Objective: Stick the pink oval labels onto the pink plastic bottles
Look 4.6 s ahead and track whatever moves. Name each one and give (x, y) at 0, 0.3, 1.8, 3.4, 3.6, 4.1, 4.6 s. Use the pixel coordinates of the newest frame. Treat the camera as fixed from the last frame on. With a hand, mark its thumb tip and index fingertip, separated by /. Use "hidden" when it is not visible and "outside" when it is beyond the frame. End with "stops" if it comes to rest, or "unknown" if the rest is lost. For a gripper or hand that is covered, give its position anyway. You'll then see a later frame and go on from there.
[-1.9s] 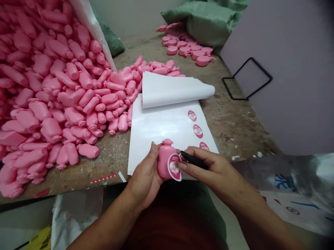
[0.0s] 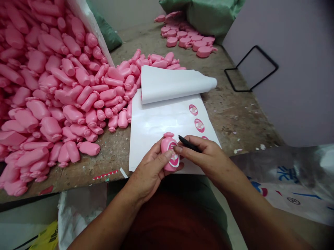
pink plastic bottle: (169, 151) (168, 151) (165, 157) hidden hidden hidden hidden
pink plastic bottle: (89, 148) (89, 148) (89, 148) (86, 151) (103, 147) (177, 130) (181, 134)
black craft knife: (189, 144) (189, 145) (183, 148) (224, 140) (227, 145) (213, 150) (211, 149)
pink oval label: (174, 155) (173, 154) (165, 160) hidden hidden hidden hidden
left hand: (174, 149)/(174, 136) (180, 158)/(174, 136) (164, 141)/(171, 146) (89, 153)/(95, 148) unknown
right hand: (172, 147)/(177, 153) (173, 148)/(180, 156) (166, 156)/(175, 148) (225, 139)/(220, 142) (223, 142)/(215, 143) (209, 145)/(202, 146) (207, 144)/(203, 148)

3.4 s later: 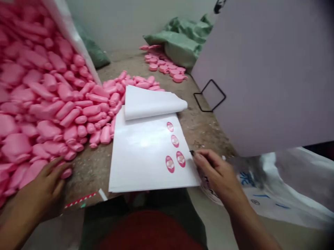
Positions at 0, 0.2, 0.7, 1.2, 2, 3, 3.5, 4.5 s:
pink plastic bottle: (62, 170) (83, 165) (156, 146) (160, 149) (155, 147) (155, 148) (163, 159) (163, 160)
black craft knife: (194, 155) (197, 158) (186, 164) (184, 163) (182, 162) (188, 164) (192, 166) hidden
pink oval label: (170, 164) (170, 164) (170, 164) (170, 164) (171, 164) (180, 159) (166, 167) (164, 165)
right hand: (193, 154)/(191, 157) (193, 156)/(188, 157) (182, 159)/(178, 160) (180, 158)/(178, 162) (174, 156)/(179, 160) (184, 156)/(190, 162) (172, 161)/(176, 164) (168, 159)/(173, 165)

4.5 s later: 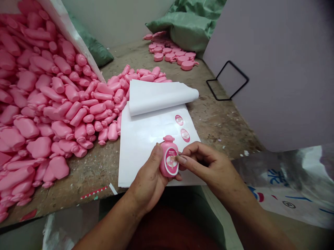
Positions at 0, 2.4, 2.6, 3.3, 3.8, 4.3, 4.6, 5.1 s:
pink plastic bottle: (57, 168) (108, 151) (192, 163) (189, 170) (190, 169) (189, 170) (189, 170) (175, 143)
black craft knife: hidden (212, 163) (213, 154) (210, 155) (207, 154) (209, 156) (207, 155) (211, 153)
left hand: (160, 141)/(174, 142) (116, 160)/(110, 150) (184, 170)/(193, 164) (179, 175)/(193, 158) (179, 174)/(193, 158) (177, 175)/(192, 158) (179, 176)/(192, 159) (185, 149)/(183, 146)
right hand: (176, 156)/(182, 162) (204, 157)/(200, 156) (205, 151)/(199, 148) (202, 149)/(198, 152) (199, 149)/(197, 153) (204, 151)/(198, 153) (201, 151)/(197, 153) (202, 150)/(198, 149)

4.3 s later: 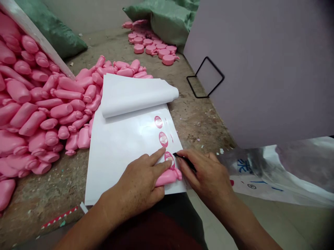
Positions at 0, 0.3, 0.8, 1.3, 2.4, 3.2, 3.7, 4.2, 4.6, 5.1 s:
pink plastic bottle: (168, 177) (168, 177) (151, 151) (148, 147) (143, 146) (120, 175) (127, 175) (133, 178) stops
black craft knife: (186, 161) (185, 160) (188, 157) (187, 159) hidden (165, 185) (165, 184) (157, 176) (156, 172) (155, 170)
pink oval label: (170, 160) (170, 160) (170, 160) (170, 160) (185, 169) (139, 197) (138, 197) (133, 188) (133, 185) (133, 184)
left hand: (156, 183)/(171, 162) (158, 184)/(172, 164) (161, 157)/(161, 152) (158, 151)/(154, 152) (156, 152)/(152, 145) (139, 185)/(131, 162) (119, 161)/(132, 156) (118, 161)/(138, 157) (116, 159)/(136, 154) (119, 161)/(136, 153)
right hand: (182, 157)/(177, 157) (178, 156)/(175, 157) (181, 154)/(176, 153) (180, 156)/(175, 153) (193, 153)/(200, 163) (142, 188)/(151, 193) (141, 186)/(150, 193) (135, 180)/(146, 187) (133, 180)/(142, 182) (133, 176)/(144, 181)

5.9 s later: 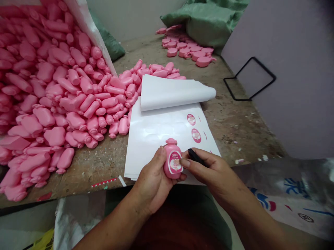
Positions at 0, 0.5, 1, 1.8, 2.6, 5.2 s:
black craft knife: (197, 157) (197, 156) (198, 156) (197, 156) (192, 165) (223, 145)
left hand: (162, 145)/(176, 143) (163, 144)/(176, 141) (163, 144)/(175, 142) (174, 149)/(180, 142) (189, 177)/(176, 145) unknown
right hand: (177, 160)/(183, 167) (177, 158)/(182, 166) (177, 157)/(183, 166) (177, 157)/(183, 164) (179, 162)/(181, 159) (216, 141)/(209, 141)

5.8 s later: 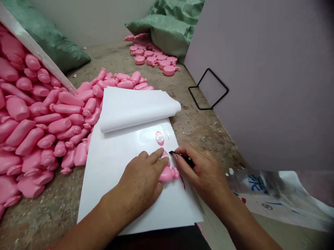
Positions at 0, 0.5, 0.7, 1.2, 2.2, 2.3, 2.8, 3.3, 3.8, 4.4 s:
pink plastic bottle: (166, 174) (166, 174) (166, 174) (164, 175) (164, 174) (164, 174) (162, 172) (141, 147) (130, 194) (122, 213)
black craft knife: (183, 158) (179, 157) (179, 155) (180, 152) (177, 154) (177, 154) (177, 152) (194, 188) (180, 198) (150, 214)
pink oval label: (165, 157) (165, 157) (165, 157) (165, 157) (165, 157) (165, 157) (163, 156) (162, 168) (158, 198) (133, 224)
left hand: (152, 182)/(168, 163) (152, 181)/(167, 161) (151, 180)/(166, 162) (151, 181)/(167, 160) (151, 181)/(166, 161) (151, 181)/(167, 161) (151, 179)/(167, 162) (149, 153)/(149, 146) (140, 195)/(140, 171) (113, 191)/(128, 183)
right hand: (176, 154)/(173, 157) (174, 153)/(173, 158) (173, 153)/(172, 156) (172, 150)/(170, 152) (171, 152)/(170, 154) (171, 151)/(170, 154) (170, 149)/(168, 152) (170, 186)/(165, 166) (157, 197)/(160, 199) (134, 214)/(147, 191)

